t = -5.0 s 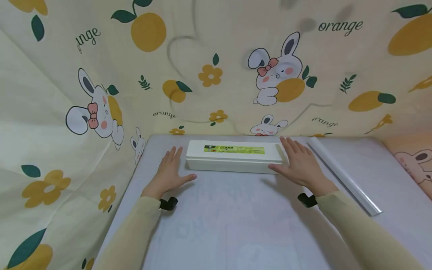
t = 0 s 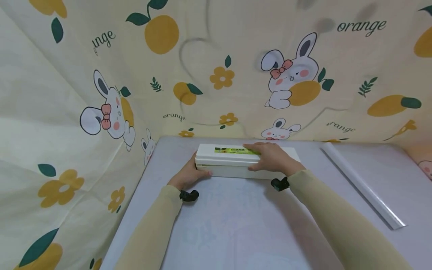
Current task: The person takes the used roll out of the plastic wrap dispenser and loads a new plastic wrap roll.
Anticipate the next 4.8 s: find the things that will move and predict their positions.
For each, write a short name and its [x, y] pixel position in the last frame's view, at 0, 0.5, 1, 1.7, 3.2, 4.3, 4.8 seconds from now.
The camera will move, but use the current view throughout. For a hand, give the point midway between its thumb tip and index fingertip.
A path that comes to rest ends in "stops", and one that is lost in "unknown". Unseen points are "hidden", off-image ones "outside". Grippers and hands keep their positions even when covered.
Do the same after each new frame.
white dispenser lid with green label: [247, 152] [247, 151] [265, 139] [304, 138] [327, 170] [325, 177] [326, 176]
right hand: [249, 157] [250, 155] [268, 145] [307, 145] [328, 172] [329, 181] [328, 180]

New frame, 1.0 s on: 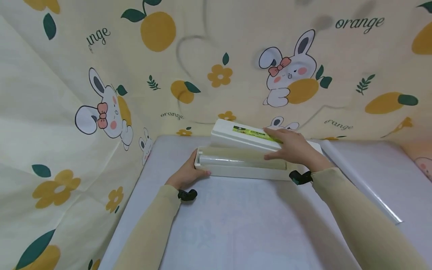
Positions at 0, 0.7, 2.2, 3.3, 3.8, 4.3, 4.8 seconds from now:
white dispenser lid with green label: [263, 137] [302, 136] [325, 167] [323, 174] stops
right hand: [266, 143] [305, 143] [326, 170] [327, 179] [326, 178] [326, 171] [316, 155]

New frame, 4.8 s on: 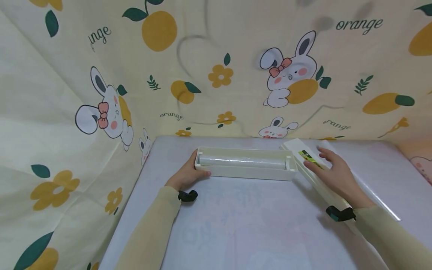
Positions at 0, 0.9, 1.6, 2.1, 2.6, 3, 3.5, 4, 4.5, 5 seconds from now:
right hand: [316, 155] [280, 154] [261, 158] [256, 160] [255, 161] [255, 161] [255, 162] [256, 162] [261, 158] [265, 157]

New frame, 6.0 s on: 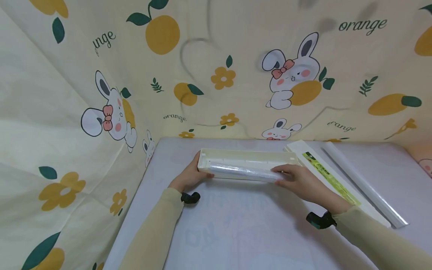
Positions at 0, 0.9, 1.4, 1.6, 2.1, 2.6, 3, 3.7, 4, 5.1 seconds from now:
thin plastic wrap roll: [255, 173] [259, 190] [259, 196] [259, 196] [259, 198] [258, 198] [259, 196] [259, 192] stops
right hand: [277, 177] [276, 192] [276, 195] [275, 196] [275, 196] [275, 196] [278, 193] [307, 176] [320, 172] [358, 170]

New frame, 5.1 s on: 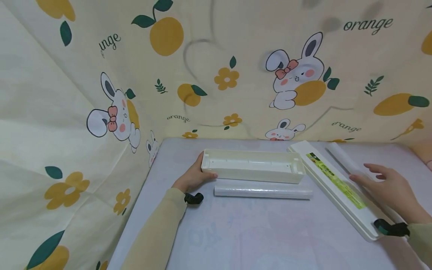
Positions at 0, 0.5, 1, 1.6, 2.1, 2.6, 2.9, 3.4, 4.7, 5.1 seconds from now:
thicker white plastic wrap roll: [364, 180] [364, 180] [367, 184] [369, 184] [372, 183] [372, 173] [365, 168] [338, 160] [282, 155] [267, 158]
right hand: [364, 171] [371, 175] [369, 179] [371, 184] [372, 183] [376, 175] [366, 171] [340, 162] [286, 157] [271, 158]

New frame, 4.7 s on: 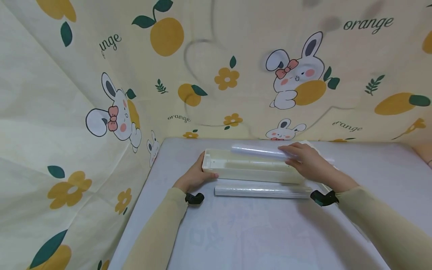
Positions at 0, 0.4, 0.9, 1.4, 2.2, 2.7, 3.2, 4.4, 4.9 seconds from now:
thicker white plastic wrap roll: [282, 154] [267, 157] [258, 159] [255, 161] [253, 165] stops
right hand: [286, 156] [272, 158] [261, 159] [260, 162] [258, 165] [258, 165] [259, 164] [332, 166] [341, 175]

